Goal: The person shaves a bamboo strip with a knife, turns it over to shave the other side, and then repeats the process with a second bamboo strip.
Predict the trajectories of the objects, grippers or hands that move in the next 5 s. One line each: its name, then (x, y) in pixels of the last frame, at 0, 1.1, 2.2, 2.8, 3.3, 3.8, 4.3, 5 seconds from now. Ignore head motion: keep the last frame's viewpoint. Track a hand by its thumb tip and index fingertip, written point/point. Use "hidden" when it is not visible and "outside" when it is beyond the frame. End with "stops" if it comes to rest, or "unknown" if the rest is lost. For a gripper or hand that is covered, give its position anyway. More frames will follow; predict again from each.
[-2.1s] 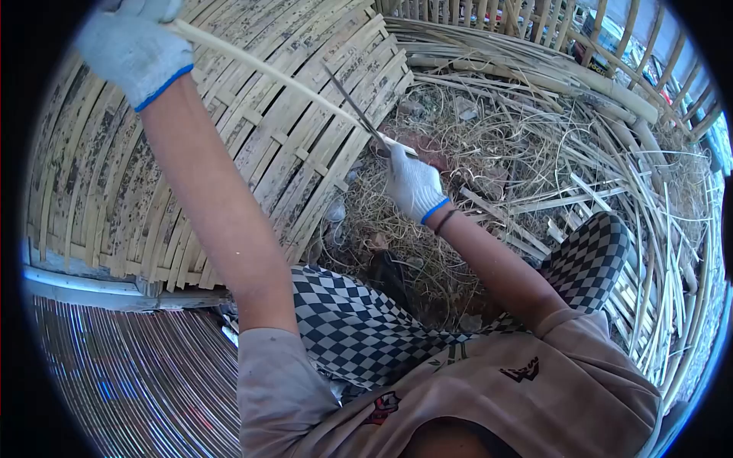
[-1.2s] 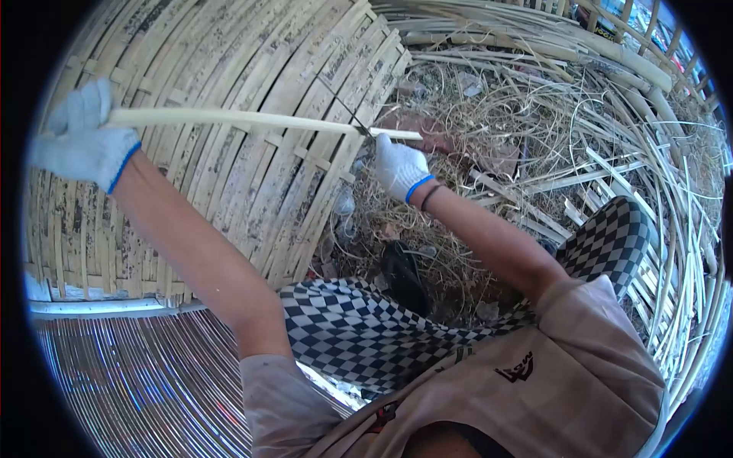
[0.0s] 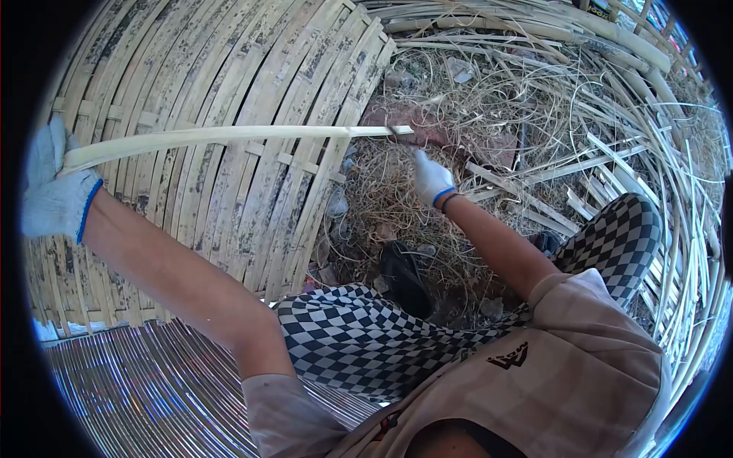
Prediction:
long pale bamboo strip: (166, 140) (95, 126) (80, 171) (101, 156) (104, 160) (117, 129) (152, 140) (172, 145)
long dark-bladed knife: (401, 142) (331, 124) (57, 270) (116, 209) (206, 157) (296, 129) (315, 120) (349, 120)
right hand: (418, 171)/(420, 160) (372, 129)/(377, 122) (137, 159)/(177, 113) (191, 151)/(213, 120) (256, 137)/(280, 123) (321, 141)/(330, 131) (326, 138)/(331, 130) (374, 148)/(374, 134)

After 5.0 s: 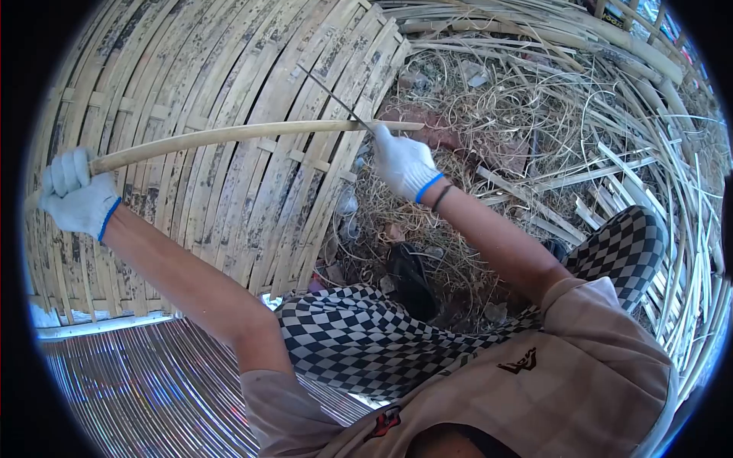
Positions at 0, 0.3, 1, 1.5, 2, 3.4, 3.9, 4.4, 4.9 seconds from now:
long pale bamboo strip: (183, 141) (185, 140) (176, 118) (136, 88) (125, 151) (193, 99) (113, 82) (579, 83) (640, 69)
long dark-bladed knife: (361, 121) (377, 123) (443, 155) (376, 112) (271, 89) (433, 151) (445, 165) stops
right hand: (385, 150)/(386, 136) (396, 147)/(400, 139) (442, 169)/(449, 166) (384, 132)/(393, 123) (271, 128)/(305, 114) (428, 160)/(436, 159) (429, 139)/(434, 123) (641, 77)/(612, 80) (618, 80)/(596, 86)

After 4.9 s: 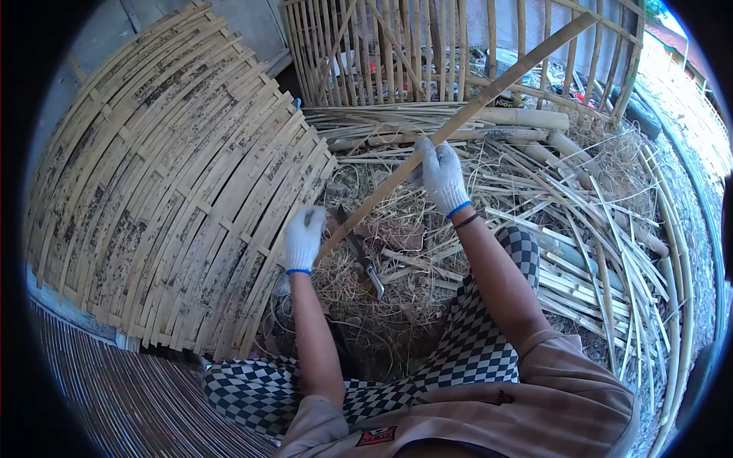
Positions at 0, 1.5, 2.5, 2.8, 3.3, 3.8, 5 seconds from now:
long pale bamboo strip: (449, 128) (212, 169) (210, 162) (194, 167) (194, 163) (206, 165) (231, 174)
long dark-bladed knife: (361, 252) (361, 252) (359, 245) (362, 242) (346, 181) (316, 196) (305, 207)
left hand: (323, 210)/(321, 213) (138, 118)/(166, 120) (151, 143)/(178, 139) (129, 148)/(154, 145) (150, 136)/(174, 143) (151, 127)/(174, 150) (158, 139)/(185, 171)
right hand: (421, 140)/(416, 151) (370, 260)/(378, 249) (372, 276)/(378, 265) (368, 264)/(371, 265) (357, 222)/(366, 219) (311, 217)/(319, 205) (309, 216)/(313, 215)

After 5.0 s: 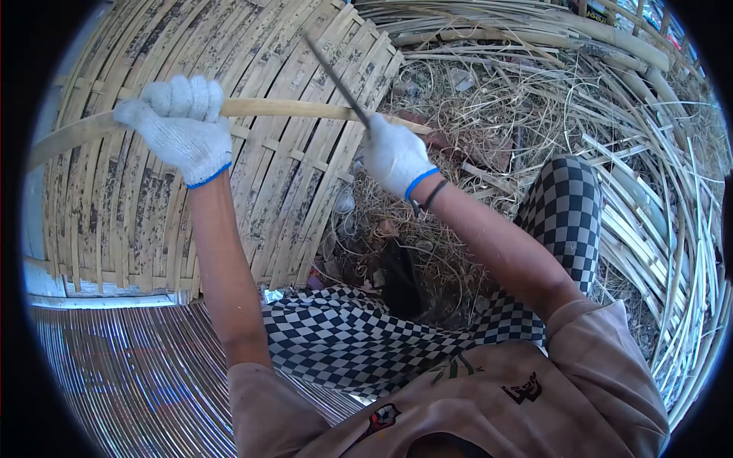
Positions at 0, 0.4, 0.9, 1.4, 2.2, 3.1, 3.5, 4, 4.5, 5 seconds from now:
long pale bamboo strip: (235, 106) (237, 104) (236, 99) (233, 116) (236, 120) (227, 117) (230, 200) (248, 225) (259, 227) (257, 224)
long dark-bladed knife: (364, 119) (395, 120) (393, 129) (382, 129) (423, 142) (446, 163) (444, 161) (364, 179) (355, 192) (358, 184)
left hand: (112, 112)/(164, 128) (116, 98)/(161, 121) (118, 92)/(158, 110) (119, 118)/(158, 131) (118, 123)/(158, 137) (119, 115)/(158, 134) (129, 202)/(173, 229) (142, 236)/(192, 264) (153, 250)/(201, 270) (156, 243)/(198, 266)
right hand: (369, 134)/(375, 132) (396, 147)/(400, 136) (395, 144)/(400, 142) (388, 146)/(391, 141) (421, 160)/(427, 158) (443, 180)/(449, 179) (447, 176)/(448, 174) (397, 203)/(398, 195) (382, 212)/(387, 204) (377, 205)/(390, 202)

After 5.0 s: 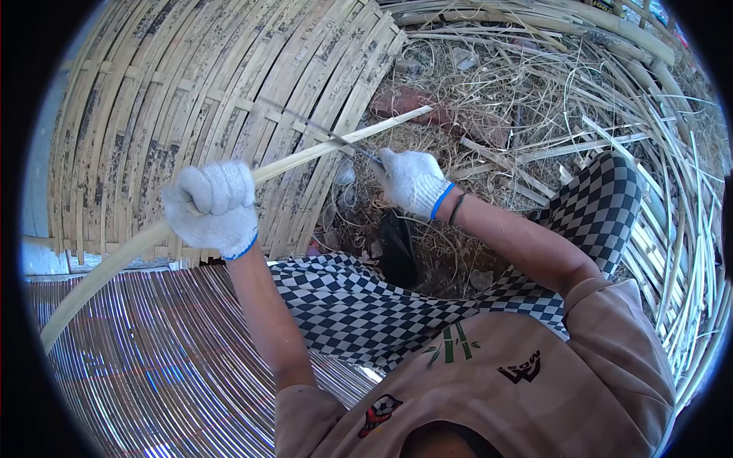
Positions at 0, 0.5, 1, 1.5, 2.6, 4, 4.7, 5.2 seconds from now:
long pale bamboo strip: (259, 175) (254, 170) (242, 164) (238, 159) (244, 147) (250, 138) (270, 136) (262, 145)
long dark-bladed knife: (357, 149) (363, 141) (357, 139) (342, 143) (364, 136) (364, 131) (405, 125) (409, 120)
left hand: (162, 192)/(201, 216) (159, 176)/(196, 208) (153, 166)/(188, 201) (152, 162)/(183, 196) (157, 146)/(186, 183) (139, 170)/(198, 166) (147, 187)/(219, 175) (150, 198)/(210, 183)
right hand: (376, 169)/(388, 167) (384, 159)/(391, 159) (375, 153)/(385, 153) (364, 157)/(377, 159) (385, 150)/(386, 145) (378, 142)/(391, 142) (404, 139)/(408, 149) (406, 130)/(414, 138)

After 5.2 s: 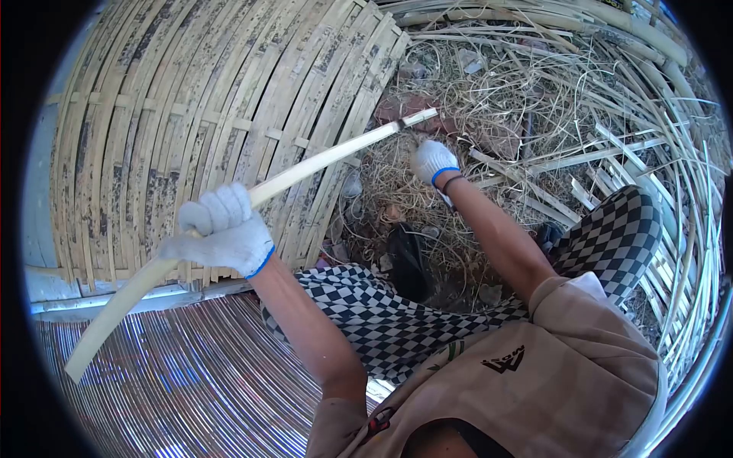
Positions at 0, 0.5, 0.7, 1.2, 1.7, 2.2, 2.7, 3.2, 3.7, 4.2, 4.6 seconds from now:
long pale bamboo strip: (259, 194) (258, 193) (258, 186) (257, 189) (251, 188) (214, 254) (278, 267) (305, 250) (309, 250) stops
long dark-bladed knife: (415, 140) (445, 134) (429, 138) (430, 136) (447, 153) (451, 188) stops
left hand: (154, 261)/(211, 237) (154, 258)/(212, 237) (152, 253)/(211, 232) (151, 239)/(207, 225) (154, 226)/(205, 221) (138, 357)/(166, 350) (161, 379)/(185, 370) (161, 383)/(182, 377) (161, 384)/(182, 377) (164, 389)/(183, 381) (160, 381)/(182, 377)
right hand: (412, 146)/(421, 153) (444, 162)/(447, 159) (426, 147)/(434, 153) (420, 149)/(426, 152) (440, 166)/(443, 167) (401, 119)/(410, 129) (459, 117)/(447, 121) (465, 128)/(453, 131) (468, 129)/(457, 131) (468, 130)/(458, 129) (464, 127)/(452, 125)

